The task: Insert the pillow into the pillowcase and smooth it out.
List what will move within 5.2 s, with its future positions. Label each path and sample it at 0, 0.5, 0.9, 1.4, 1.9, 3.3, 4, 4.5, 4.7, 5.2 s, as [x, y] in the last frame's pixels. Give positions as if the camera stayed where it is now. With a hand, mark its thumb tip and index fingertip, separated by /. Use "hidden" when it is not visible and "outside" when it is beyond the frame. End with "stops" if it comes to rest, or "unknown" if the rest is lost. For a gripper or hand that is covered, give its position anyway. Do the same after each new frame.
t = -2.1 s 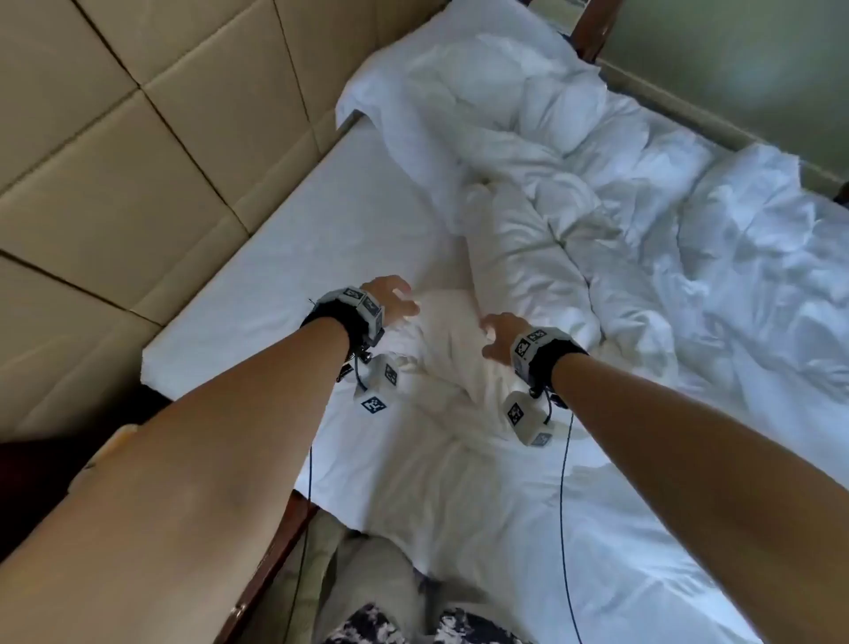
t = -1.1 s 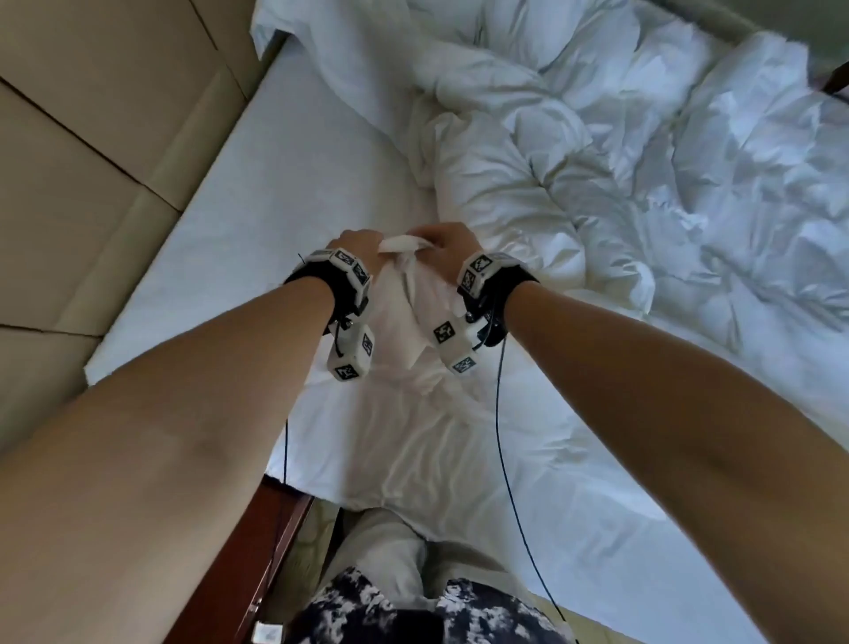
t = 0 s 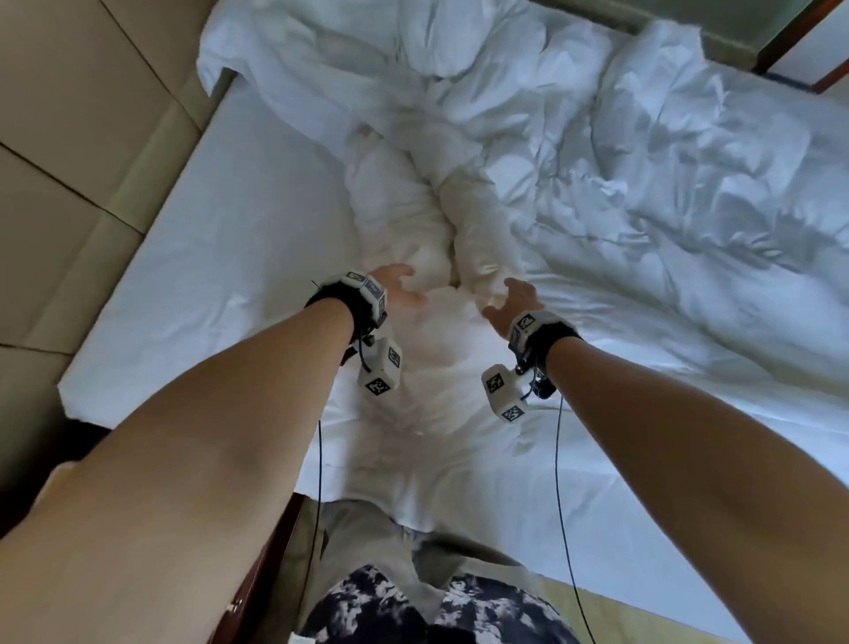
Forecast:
white quilted duvet: [597, 186] [575, 212] [579, 194] [570, 176] [558, 193] [413, 229] [216, 266] [155, 388] [155, 366] [217, 368]
left hand: [429, 301]/[412, 273] [425, 323]/[418, 325] [399, 273]/[389, 268] [301, 258]/[301, 250] [155, 246]/[175, 213] [19, 429]/[20, 408] outside outside outside [68, 420]/[46, 446]
right hand: [483, 307]/[507, 281] [470, 335]/[503, 330] [420, 280]/[436, 252] [316, 242]/[333, 240] [240, 322]/[265, 310] [50, 273]/[61, 279] [22, 337]/outside outside outside [91, 379]/[59, 336]

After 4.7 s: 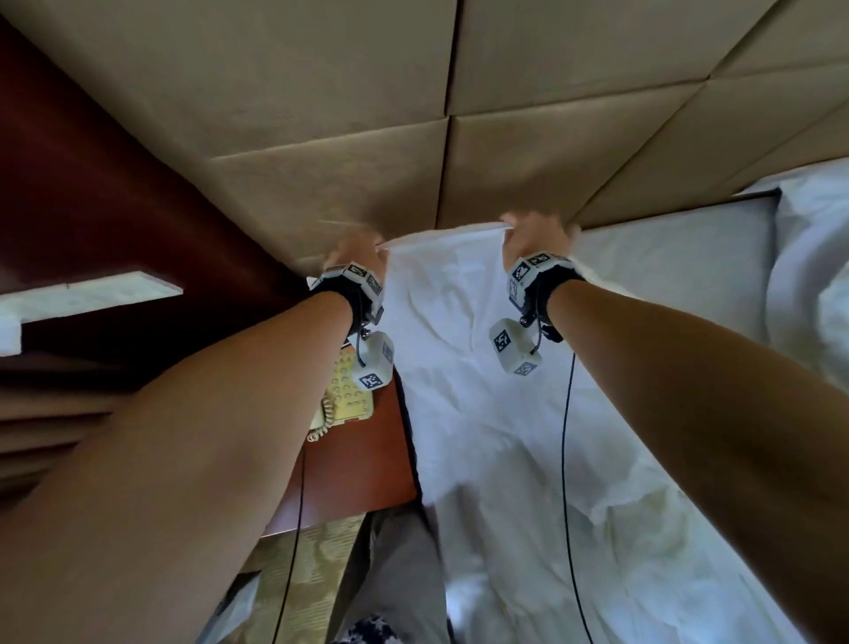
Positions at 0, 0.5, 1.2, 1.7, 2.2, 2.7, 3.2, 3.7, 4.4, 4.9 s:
white quilted duvet: [584, 465] [545, 441] [472, 413] outside stops
left hand: [386, 250]/[382, 255] [402, 314]/[367, 304] [320, 314]/[317, 295] [363, 341]/[332, 303] [450, 497]/[424, 405] outside outside outside outside outside
right hand: [519, 233]/[500, 215] [452, 318]/[468, 265] [415, 310]/[416, 284] [416, 337]/[418, 296] [503, 526]/[519, 444] outside outside outside outside outside

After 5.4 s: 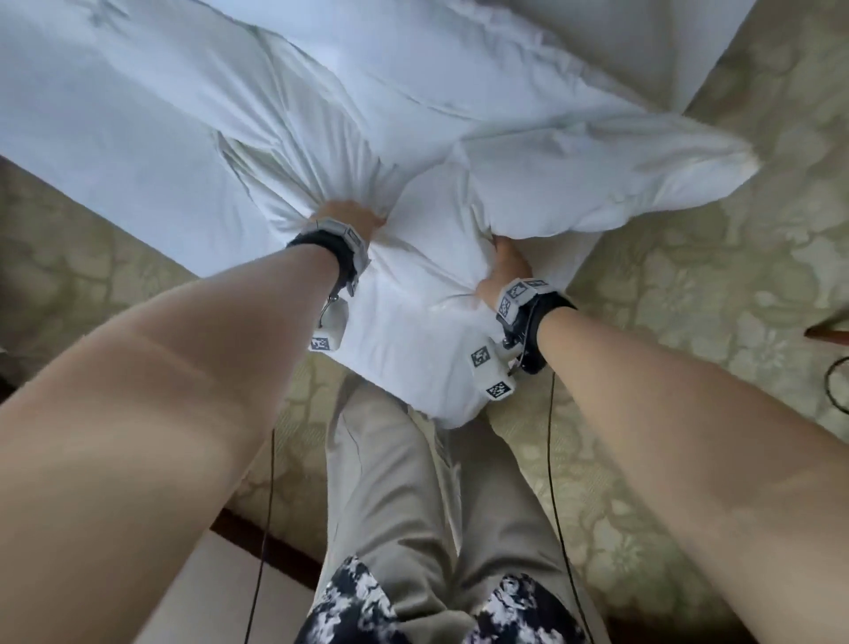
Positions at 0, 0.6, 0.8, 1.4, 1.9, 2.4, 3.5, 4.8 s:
white quilted duvet: [398, 120] [317, 205] [310, 277] outside stops
left hand: [360, 236]/[374, 218] [320, 408]/[336, 389] [315, 472]/[342, 445] [396, 526]/[386, 470] [582, 583]/[541, 464] unknown
right hand: [485, 283]/[493, 237] [467, 426]/[471, 365] [466, 488]/[473, 432] [519, 538]/[502, 464] [663, 545]/[660, 431] unknown

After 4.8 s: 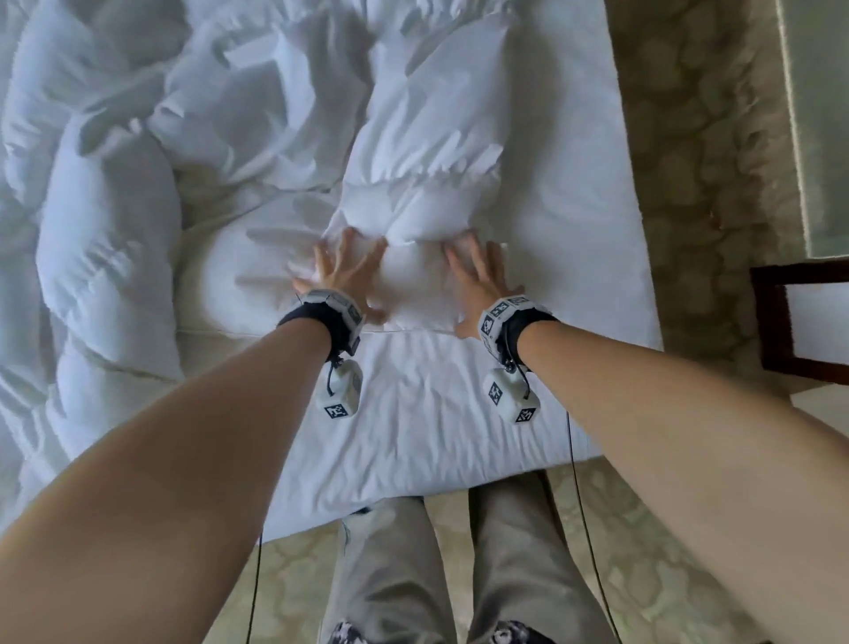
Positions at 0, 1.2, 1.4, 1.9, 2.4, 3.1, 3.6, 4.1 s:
white quilted duvet: [225, 173] [258, 308] [325, 329] [438, 342] [448, 353] [287, 284] stops
left hand: [385, 327]/[388, 244] [541, 470]/[519, 465] [609, 518]/[584, 499] [807, 542]/[771, 523] [844, 548]/[808, 531] [766, 626]/[723, 570] outside outside
right hand: [455, 331]/[447, 251] [626, 452]/[578, 415] [719, 494]/[656, 455] [845, 509]/[807, 470] outside/[844, 482] [805, 583]/[748, 516] outside/[461, 614] [298, 622]/[255, 563]

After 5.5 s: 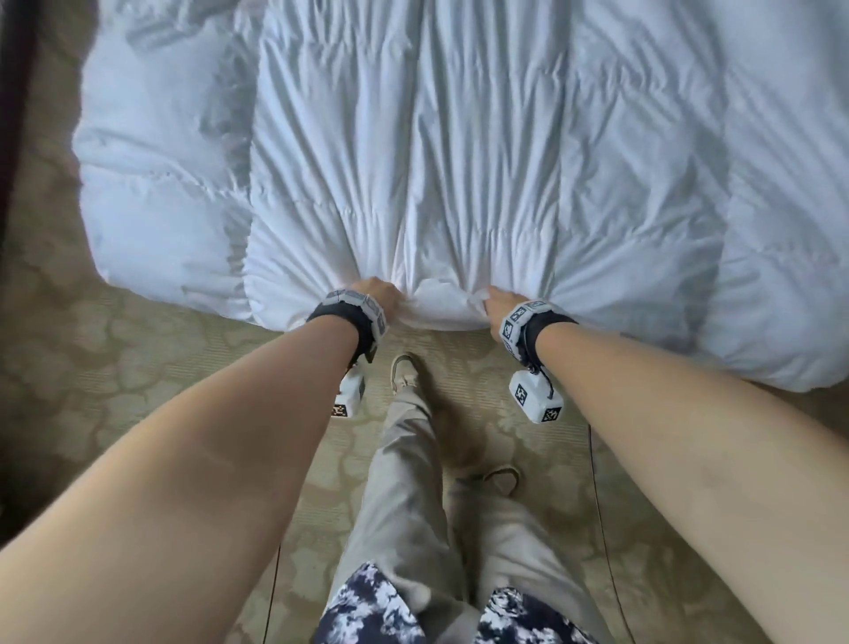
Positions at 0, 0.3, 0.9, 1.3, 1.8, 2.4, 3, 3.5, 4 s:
white quilted duvet: [464, 146] outside stops
left hand: [388, 315]/[387, 309] [454, 343]/[453, 290] outside outside unknown
right hand: [492, 315]/[486, 318] [549, 367]/[536, 307] outside outside outside unknown

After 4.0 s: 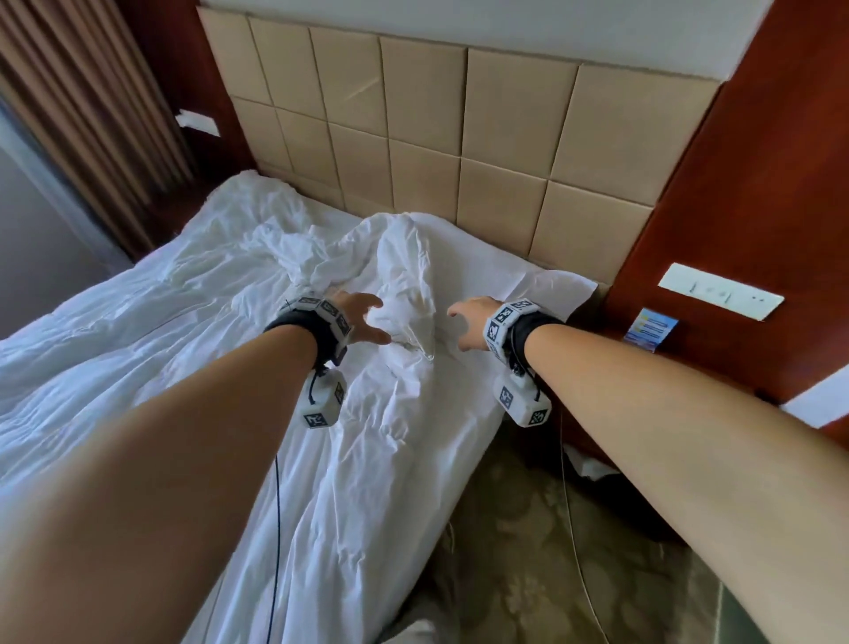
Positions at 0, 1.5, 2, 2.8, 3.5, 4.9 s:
white quilted duvet: [199, 332] [281, 310] [291, 295] [411, 238] [467, 232] [397, 210]
left hand: [390, 334]/[378, 301] [394, 304]/[389, 312] [426, 268]/[420, 276] [570, 211]/[573, 215] [594, 230]/[580, 233] [469, 246]/[460, 242]
right hand: [461, 340]/[461, 323] [420, 296]/[410, 296] [425, 276]/[438, 283] [579, 204]/[574, 211] [606, 236]/[591, 233] [495, 249]/[497, 250]

